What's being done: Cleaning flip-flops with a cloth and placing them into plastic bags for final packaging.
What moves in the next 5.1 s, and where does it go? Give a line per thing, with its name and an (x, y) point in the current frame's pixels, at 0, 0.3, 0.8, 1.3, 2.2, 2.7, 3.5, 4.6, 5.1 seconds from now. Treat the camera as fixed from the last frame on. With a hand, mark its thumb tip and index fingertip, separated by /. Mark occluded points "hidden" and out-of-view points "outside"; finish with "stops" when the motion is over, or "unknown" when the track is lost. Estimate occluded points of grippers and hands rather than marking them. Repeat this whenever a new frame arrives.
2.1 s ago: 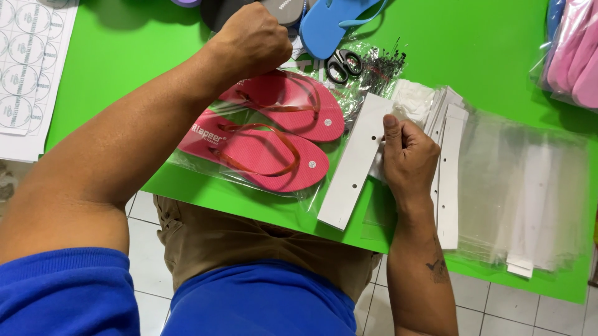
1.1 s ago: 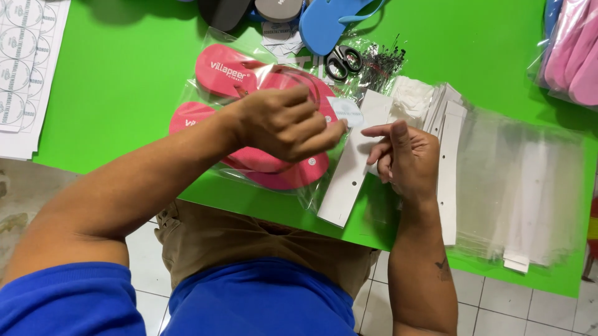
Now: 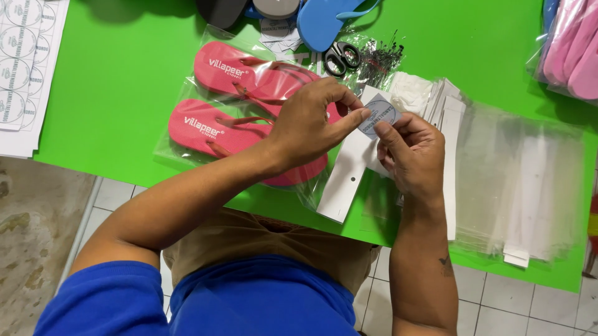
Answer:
bagged pair of red flip-flops: (262, 117) (262, 118) (259, 118) (259, 122) (260, 122) (271, 128) (279, 161) (331, 141) (328, 135)
square paper logo label: (379, 117) (415, 117) (368, 128) (319, 138) (317, 140) (316, 141) (331, 153) (351, 98) (347, 90)
left hand: (363, 113)/(358, 110) (369, 196)/(359, 182) (352, 190)/(364, 195) (366, 191)/(368, 197) (348, 108)/(341, 89) (320, 71)/(290, 62) (345, 100)/(350, 99) (319, 45)/(309, 63) (311, 38)/(317, 63)
right hand: (379, 124)/(380, 131) (430, 114)/(423, 132) (365, 139)/(366, 151) (325, 152)/(329, 158) (363, 128)/(375, 142) (370, 127)/(381, 133) (382, 119)/(399, 95) (427, 71)/(423, 86) (404, 80)/(393, 82)

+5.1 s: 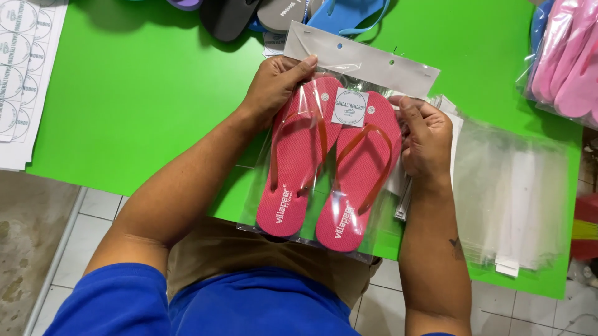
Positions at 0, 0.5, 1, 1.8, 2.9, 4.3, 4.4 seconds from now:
bagged pair of red flip-flops: (332, 152) (333, 157) (331, 158) (328, 158) (297, 59) stops
square paper logo label: (349, 107) (352, 115) (350, 116) (350, 120) (275, 5) stops
left hand: (316, 59)/(322, 82) (323, 66)/(320, 80) (322, 62)/(312, 90) (325, 67)/(309, 94) outside/(203, 12) outside/(221, 5) outside/(219, 9)
right hand: (404, 100)/(394, 100) (419, 93)/(414, 119) (413, 95)/(409, 116) (432, 91)/(414, 106) (393, 113)/(373, 112) (335, 140)/(338, 131) (331, 146)/(337, 142)

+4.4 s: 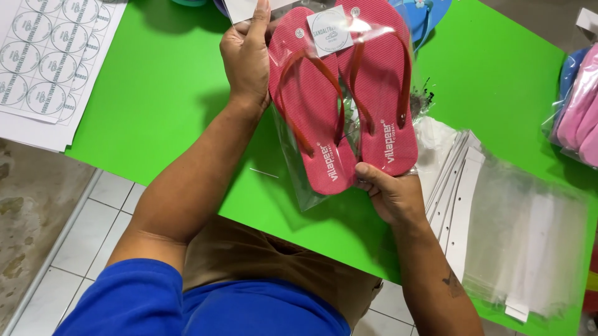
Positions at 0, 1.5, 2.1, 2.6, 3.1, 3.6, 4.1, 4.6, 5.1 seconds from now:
bagged pair of red flip-flops: (343, 84) (535, 69) (523, 81) (519, 73) stops
square paper logo label: (330, 30) hidden hidden hidden hidden (530, 31) stops
thin white strip: (263, 173) (263, 173) (263, 173) (263, 173) (263, 173) (263, 173) (285, 158) (323, 144) (323, 144)
left hand: (264, 3)/(275, 27) (360, 110)/(343, 112) (360, 114)/(344, 112) (358, 115)/(344, 112) (358, 114)/(343, 112) (344, 61)/(333, 74) (315, 29)/(311, 45) (333, 79)/(324, 85) (335, 79)/(323, 86)
right hand: (359, 168)/(366, 164) (511, 106)/(512, 109) (550, 133)/(577, 133) (480, 103)/(514, 98) (496, 105)/(525, 98) (322, 171)/(324, 155) (279, 196)/(280, 159) (318, 170)/(317, 153) (310, 175)/(326, 187)

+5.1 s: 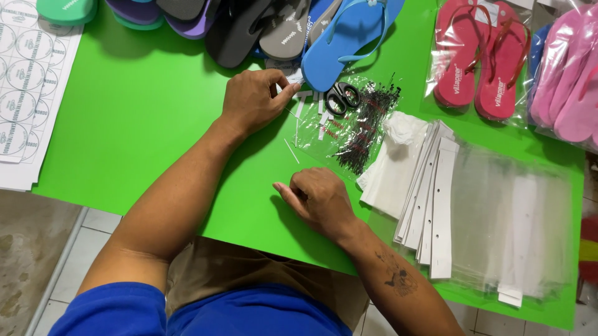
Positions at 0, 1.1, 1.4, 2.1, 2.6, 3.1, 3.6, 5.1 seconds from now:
light blue flip-flop: (350, 35) (350, 35) (350, 35) (350, 35) (350, 35) (350, 35) (355, 28) (321, 21)
left hand: (295, 85)/(285, 93) (288, 86)/(285, 85) (286, 86)/(284, 87) (289, 86)/(285, 87) (290, 88)/(287, 88) (305, 59)/(288, 79) (325, 61)/(308, 78) outside

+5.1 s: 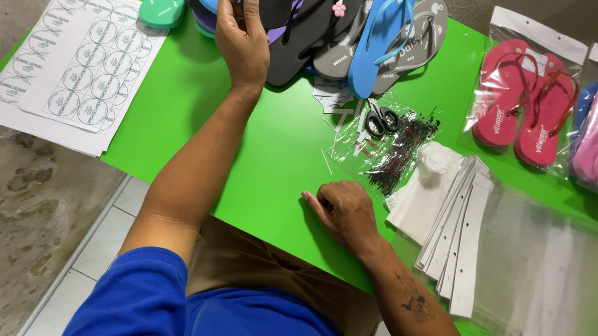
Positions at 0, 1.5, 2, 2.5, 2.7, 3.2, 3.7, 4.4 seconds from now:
black flip-flop with green flower: (266, 11) (288, 34) (438, 121) (383, 125) (361, 128) (356, 127) (347, 120) (353, 136)
crumpled white cloth: (435, 158) (435, 158) (435, 158) (435, 158) (435, 158) (435, 158) (435, 158) (450, 147)
left hand: outside/(252, 4) (285, 43)/(269, 43) (361, 179)/(354, 158) (351, 84)/(370, 93) (373, 91)/(370, 101) (361, 105)/(356, 104) (345, 72)/(375, 102) (356, 87)/(383, 113)
right hand: (306, 198)/(324, 206) (313, 192)/(326, 204) (398, 156)/(394, 158) (365, 164)/(363, 166) (345, 168)/(356, 184) (341, 170)/(340, 175) (462, 139)/(456, 139) (444, 145)/(462, 135)

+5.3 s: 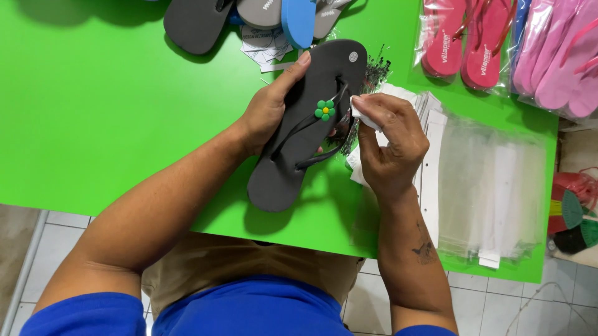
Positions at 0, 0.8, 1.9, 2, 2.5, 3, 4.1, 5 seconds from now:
black flip-flop with green flower: (306, 124) (291, 93) (310, 120) (308, 118) (301, 111) (302, 96) (321, 125) (308, 116)
crumpled white cloth: (366, 111) (346, 128) (352, 122) (346, 127) (326, 137) (362, 112) (375, 107) (347, 128)
left hand: (310, 54)/(336, 86) (268, 43)/(294, 67) (304, 58)/(334, 86) (300, 54)/(329, 75) (290, 49)/(308, 79) (282, 65)/(292, 48) (303, 83)/(318, 70) (291, 53)/(313, 67)
right hand: (365, 111)/(360, 99) (334, 124)/(343, 112) (356, 128)/(350, 103) (352, 132)/(345, 109) (331, 141)/(325, 129) (362, 106)/(365, 104) (370, 100)/(371, 98) (353, 130)/(345, 115)

